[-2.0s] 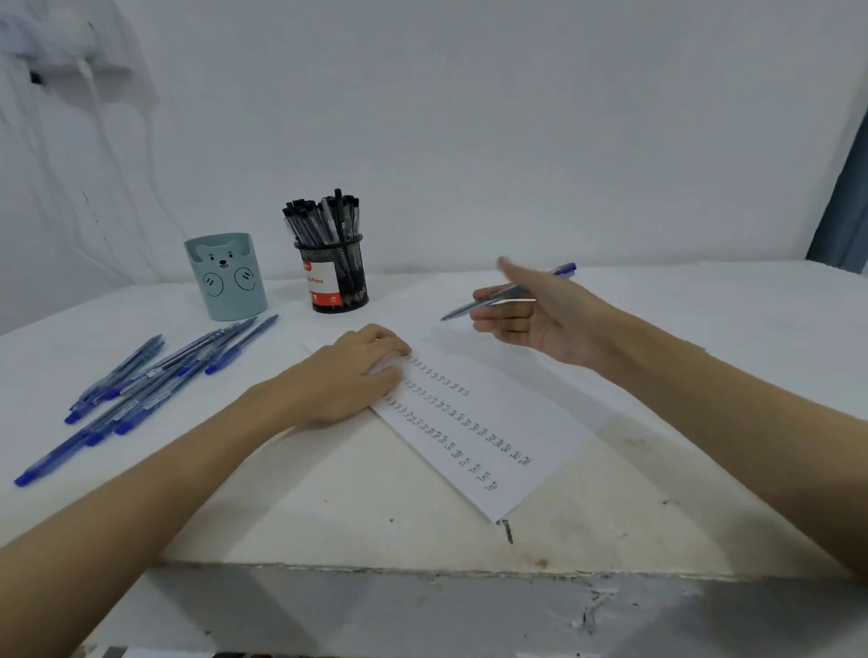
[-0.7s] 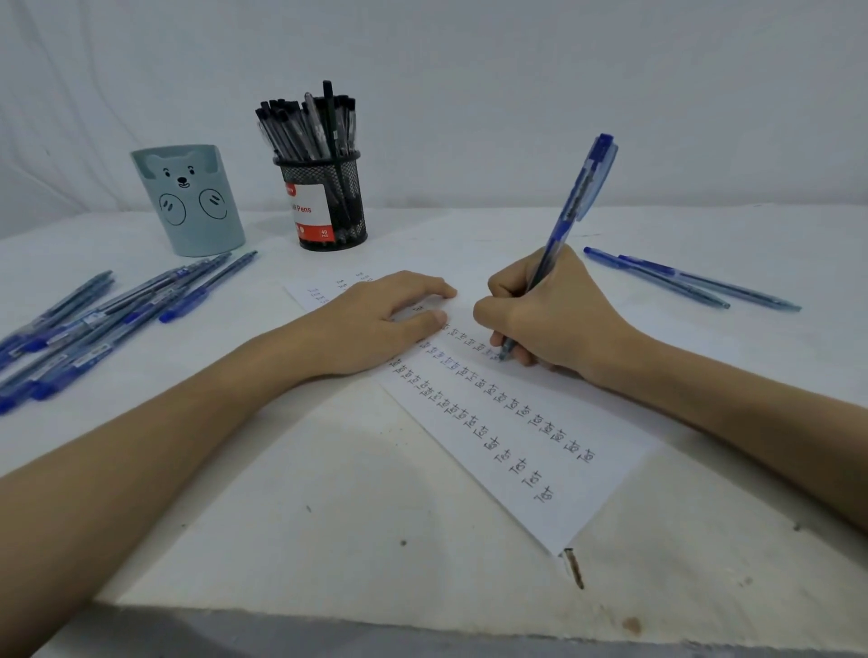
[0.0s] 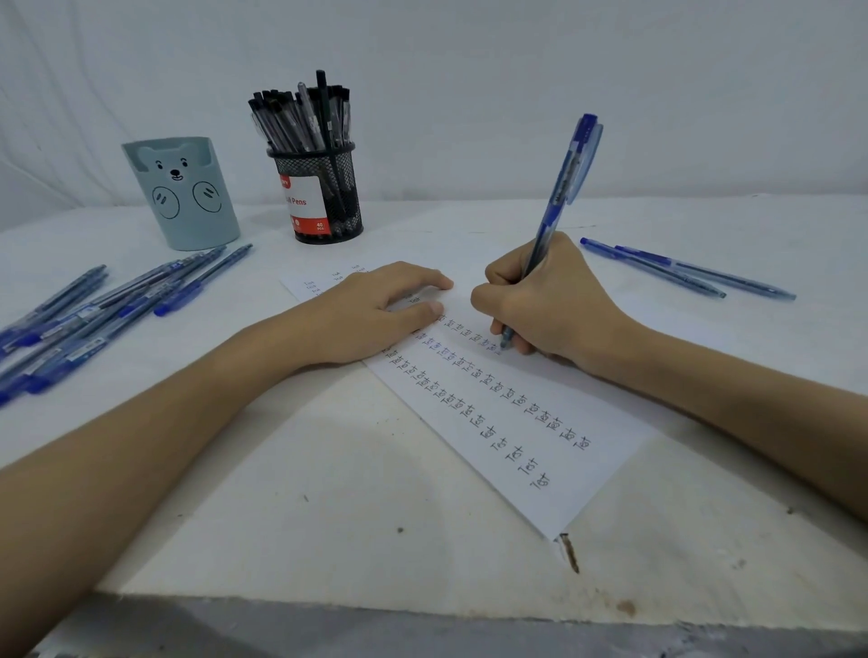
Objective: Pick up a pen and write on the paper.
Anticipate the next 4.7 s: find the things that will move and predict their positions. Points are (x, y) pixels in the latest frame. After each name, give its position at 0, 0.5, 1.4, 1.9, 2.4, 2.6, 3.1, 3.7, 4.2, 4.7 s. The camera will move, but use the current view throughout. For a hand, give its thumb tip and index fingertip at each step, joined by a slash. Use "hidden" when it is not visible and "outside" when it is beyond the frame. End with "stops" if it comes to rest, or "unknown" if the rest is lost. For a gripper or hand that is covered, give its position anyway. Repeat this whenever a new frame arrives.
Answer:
white sheet of paper: (505, 387) (506, 387) (537, 381) (559, 380) (562, 389) stops
blue ballpoint pen: (548, 231) (544, 227) (578, 240) (598, 222) (648, 263) (636, 274) stops
blue ballpoint pen: (203, 279) (203, 279) (203, 279) (203, 279) (203, 279) (203, 279) (203, 279) (192, 293) (207, 197) (560, 200)
left hand: (443, 301)/(461, 282) (443, 302)/(461, 281) (460, 315)/(464, 287) (465, 317)/(484, 285) (464, 323)/(472, 292) (467, 320)/(477, 290) (385, 309)/(404, 283) (151, 383)/(184, 339) (151, 382)/(181, 341) (383, 353)/(414, 318)
right hand: (482, 294)/(527, 294) (483, 290)/(527, 294) (567, 191)/(547, 221) (576, 180)/(560, 195) (641, 241)/(637, 243) (652, 253)/(637, 259) (531, 187)/(533, 205) (199, 296)/(181, 278) (201, 198)/(191, 194) (594, 53)/(600, 146)

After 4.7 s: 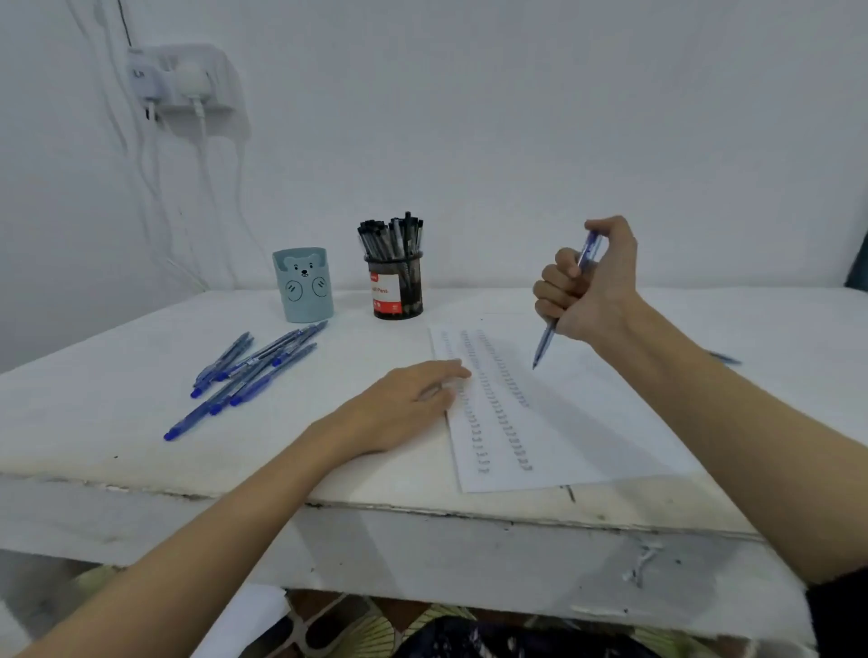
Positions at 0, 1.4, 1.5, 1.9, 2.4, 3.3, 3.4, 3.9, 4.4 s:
white sheet of paper: (556, 404) (528, 418) (528, 419) (530, 416) (531, 419) (532, 415) (533, 410) (554, 416) (559, 413)
blue ballpoint pen: (566, 298) (565, 327) (562, 326) (563, 323) (563, 323) (583, 311) (585, 303) (572, 329) (605, 302)
left hand: (454, 390)/(473, 370) (490, 374)/(506, 356) (490, 374)/(506, 356) (492, 375)/(505, 356) (490, 374)/(506, 357) (496, 374)/(501, 360) (495, 369)/(486, 358) (499, 380)/(509, 358) (496, 380)/(511, 362)
right hand: (580, 224)/(585, 273) (520, 370)/(543, 378) (521, 369)/(548, 373) (523, 365)/(552, 368) (523, 363)/(553, 365) (524, 338)/(546, 358) (532, 314)/(560, 347) (569, 304)/(555, 315) (590, 283)/(585, 297)

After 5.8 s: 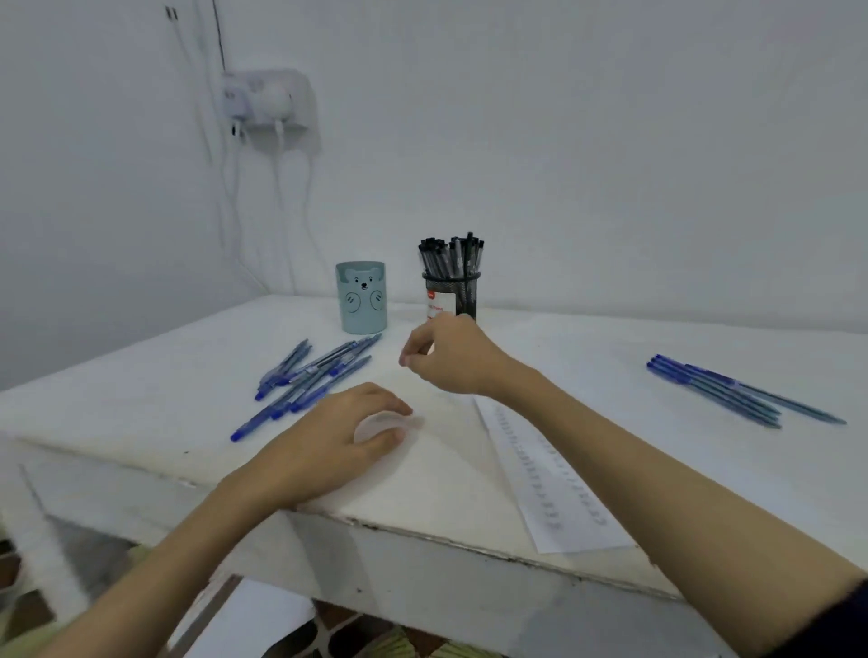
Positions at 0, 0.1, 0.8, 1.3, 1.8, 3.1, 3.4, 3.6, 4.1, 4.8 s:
white sheet of paper: (610, 427) (610, 427) (610, 427) (604, 448) (581, 435) (573, 453) stops
blue ballpoint pen: (331, 384) (331, 384) (369, 344) (589, 307) (656, 325) (629, 359) (627, 358) (626, 359) (630, 360) (649, 349)
left hand: (405, 426)/(420, 409) (368, 432)/(382, 409) (343, 438)/(361, 427) (524, 416)/(531, 391) (534, 407)/(531, 388) (540, 383)/(549, 378) stops
right hand: (412, 352)/(400, 357) (373, 367)/(350, 362) (381, 343)/(370, 340) (594, 235)/(611, 290) (643, 285)/(593, 301) (574, 392)/(610, 395) (576, 392)/(612, 393) (574, 392)/(611, 393) (576, 389)/(613, 393) (590, 357)/(605, 370)

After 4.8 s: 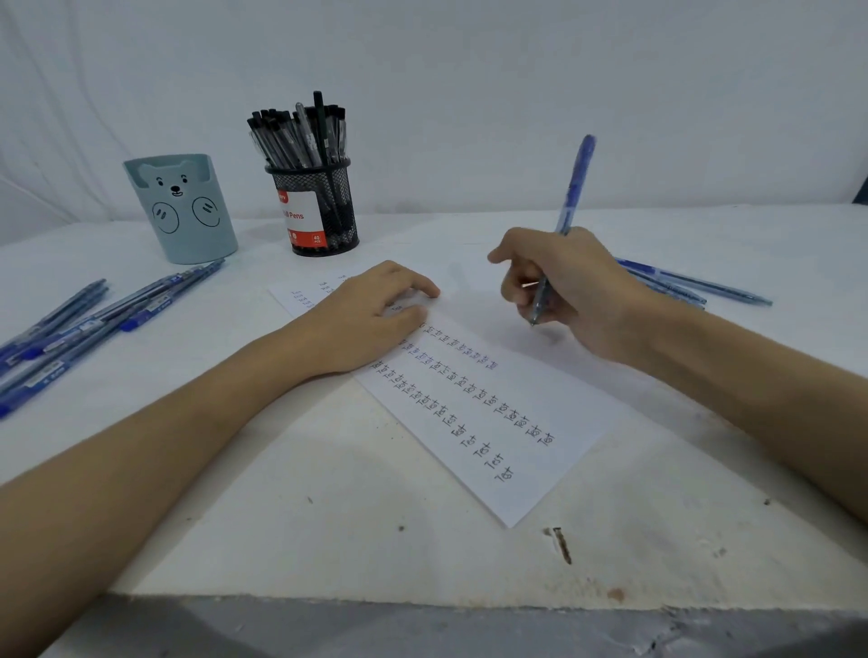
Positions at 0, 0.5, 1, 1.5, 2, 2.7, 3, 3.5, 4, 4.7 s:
white sheet of paper: (477, 380) (503, 377) (529, 389) (506, 362) (506, 362) (506, 362) (506, 362) (506, 362) (506, 362) (480, 373)
blue ballpoint pen: (562, 229) (569, 237) (598, 232) (630, 273) (617, 279) (627, 301) stops
blue ballpoint pen: (172, 296) (172, 296) (172, 296) (172, 296) (172, 296) (172, 296) (173, 300) (235, 286) (543, 146) (545, 232)
left hand: (424, 304)/(442, 290) (450, 327)/(456, 298) (455, 335)/(470, 302) (453, 334)/(461, 300) (450, 331)/(455, 300) (166, 404)/(194, 368) (139, 407)/(168, 371) (134, 409)/(165, 374) (314, 348)/(336, 332) (447, 328)/(440, 303)
right hand: (489, 258)/(508, 274) (545, 207)/(533, 226) (563, 209)/(562, 224) (605, 266)/(605, 252) (601, 269)/(611, 270) (203, 281)/(185, 285) (172, 313)/(154, 300) (212, 283)/(205, 285) outside/(547, 87) (511, 189)/(498, 256)

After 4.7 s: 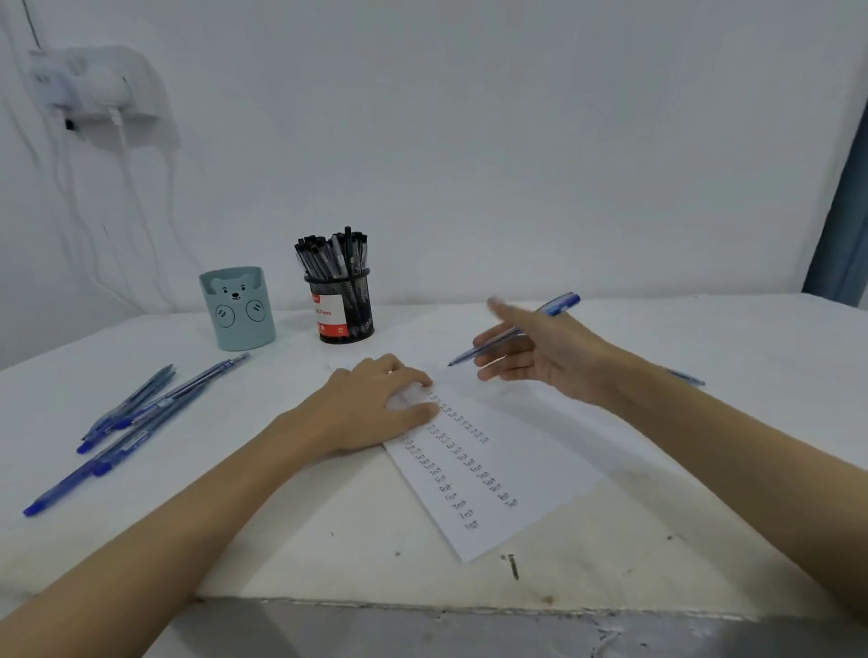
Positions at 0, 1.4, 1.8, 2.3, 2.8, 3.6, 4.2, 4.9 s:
white sheet of paper: (468, 441) (462, 456) (464, 456) (464, 455) (464, 456) (464, 453) (503, 459) (509, 449)
blue ballpoint pen: (515, 330) (516, 356) (512, 355) (511, 355) (510, 353) (529, 343) (532, 350) (579, 342)
left hand: (441, 404)/(438, 384) (421, 399)/(422, 385) (419, 395)/(421, 383) (422, 395)/(422, 382) (421, 394)/(422, 381) (431, 396)/(421, 385) (432, 409)/(444, 384) (433, 409)/(448, 384)
right hand: (486, 301)/(478, 349) (473, 402)/(502, 410) (473, 401)/(504, 407) (476, 401)/(508, 405) (477, 399)/(508, 403) (472, 365)/(490, 400) (517, 319)/(508, 340) (569, 339)/(582, 324)

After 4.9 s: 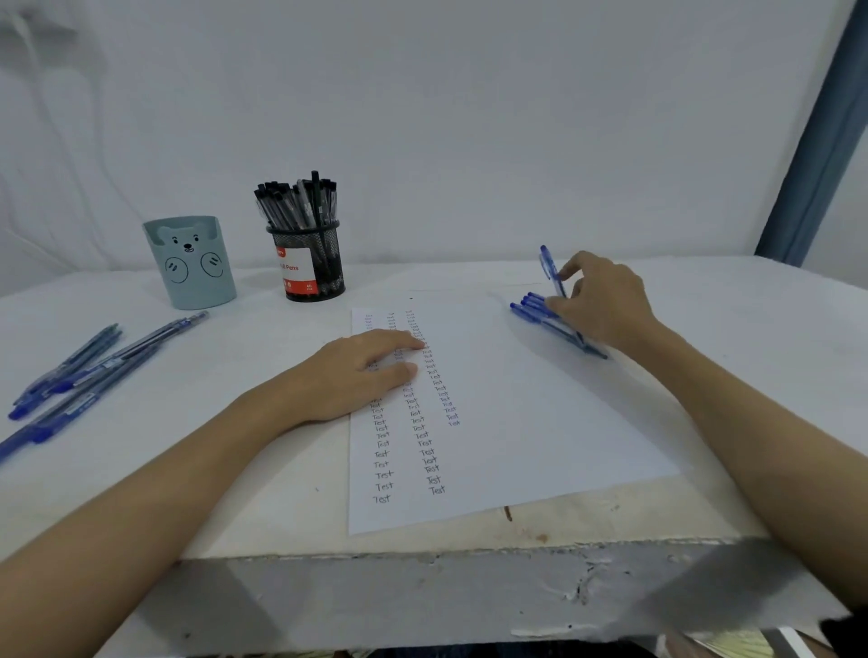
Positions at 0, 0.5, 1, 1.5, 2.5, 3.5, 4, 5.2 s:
white sheet of paper: (495, 404) (495, 404) (495, 404) (495, 404) (495, 404) (451, 419) (448, 398) (446, 418)
blue ballpoint pen: (562, 294) (580, 315) (572, 317) stops
blue ballpoint pen: (99, 392) (99, 392) (99, 392) (113, 387) (366, 247) (510, 276) (520, 294) (505, 304)
left hand: (414, 363)/(428, 338) (415, 356)/(432, 334) (178, 431)/(205, 409) (85, 468)/(150, 425) (271, 404)/(291, 390) (387, 387)/(376, 362) (428, 356)/(444, 348) (442, 362)/(445, 348)
right hand: (549, 294)/(561, 278) (561, 280)/(569, 290) (196, 313)/(182, 320) (140, 362)/(118, 363) (342, 245)/(385, 272) (476, 233)/(449, 313) (443, 322)/(479, 356) (454, 358)/(499, 359)

